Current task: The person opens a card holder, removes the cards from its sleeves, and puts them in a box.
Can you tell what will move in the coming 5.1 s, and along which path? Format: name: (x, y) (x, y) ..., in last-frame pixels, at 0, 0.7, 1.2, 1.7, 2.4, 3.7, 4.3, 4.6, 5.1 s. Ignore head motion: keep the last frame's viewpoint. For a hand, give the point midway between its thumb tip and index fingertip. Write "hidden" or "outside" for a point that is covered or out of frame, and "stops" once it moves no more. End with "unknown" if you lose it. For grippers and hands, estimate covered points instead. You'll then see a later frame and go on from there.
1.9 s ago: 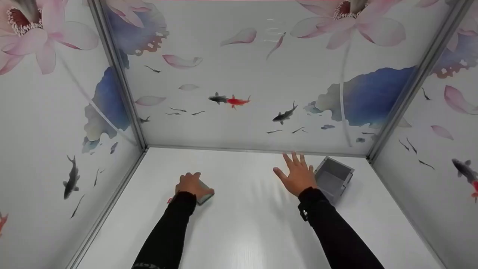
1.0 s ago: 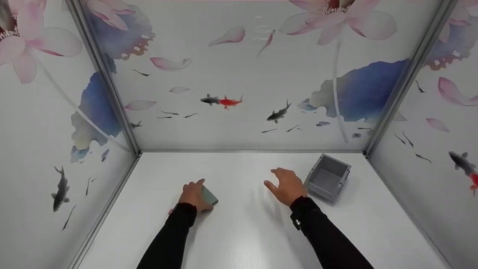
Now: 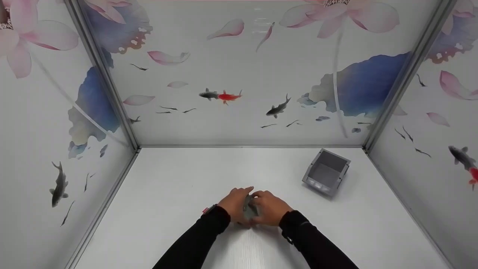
left hand: (256, 207) (248, 210) (248, 209) (239, 208) (237, 208) (243, 204) (249, 209) stops
right hand: (254, 213) (253, 215) (250, 219) (245, 217) (247, 199) (266, 210) (263, 211) stops

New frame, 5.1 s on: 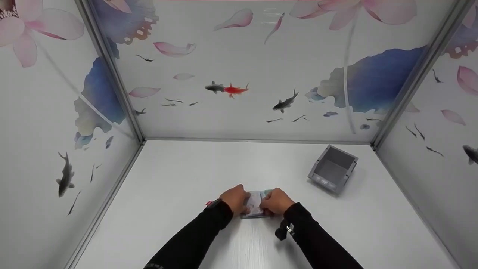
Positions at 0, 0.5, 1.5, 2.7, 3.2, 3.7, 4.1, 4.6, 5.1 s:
white printed card: (255, 203) (255, 203) (290, 182) (326, 168) (323, 175) (325, 175) (327, 176) stops
right hand: (266, 209) (265, 208) (300, 183) (329, 169) (328, 175) (326, 177) (324, 175) (281, 179) (258, 203)

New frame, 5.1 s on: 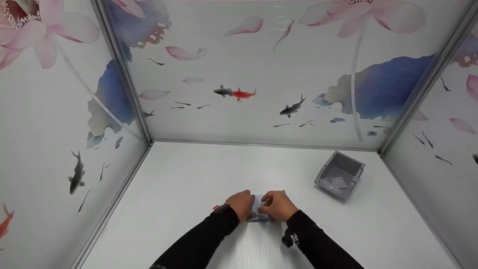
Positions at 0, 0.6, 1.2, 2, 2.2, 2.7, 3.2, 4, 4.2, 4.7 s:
white printed card: hidden hidden (257, 207) (259, 207) (260, 207) (259, 208) (260, 207) (265, 204) (270, 200) (305, 183)
right hand: (264, 207) (260, 207) (267, 197) (280, 197) (281, 197) (270, 203) (268, 212) (276, 208) (281, 204) (314, 183)

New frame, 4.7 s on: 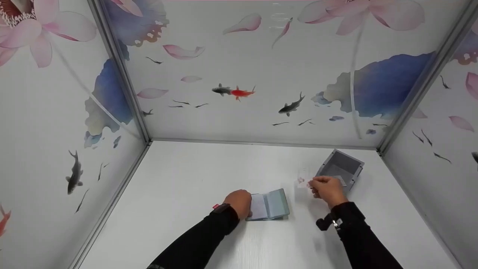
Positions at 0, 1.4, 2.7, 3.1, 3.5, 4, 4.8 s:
white printed card: (304, 182) (332, 167) hidden hidden (333, 179) stops
right hand: (313, 181) (336, 173) (330, 179) (326, 177) (295, 176) (264, 203) (260, 206)

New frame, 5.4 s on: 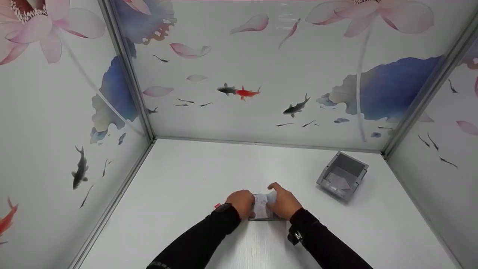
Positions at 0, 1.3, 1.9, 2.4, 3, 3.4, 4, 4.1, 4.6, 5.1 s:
white printed card: (260, 206) (262, 206) (261, 206) (260, 206) (265, 204) (283, 192) (331, 169) (336, 170) (339, 173) (335, 174)
right hand: (271, 198) (279, 208) (271, 208) (270, 210) (276, 205) (292, 193) (338, 172) (344, 172) (346, 174) (337, 178)

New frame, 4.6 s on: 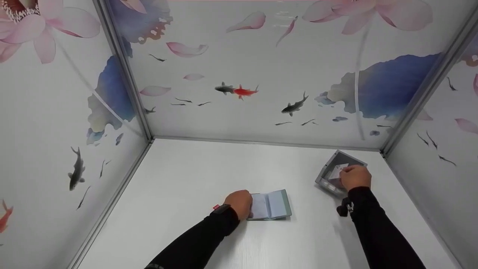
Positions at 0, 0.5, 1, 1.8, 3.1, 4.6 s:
right hand: (345, 173) (335, 177) (332, 181) (332, 182) (260, 209) (276, 195)

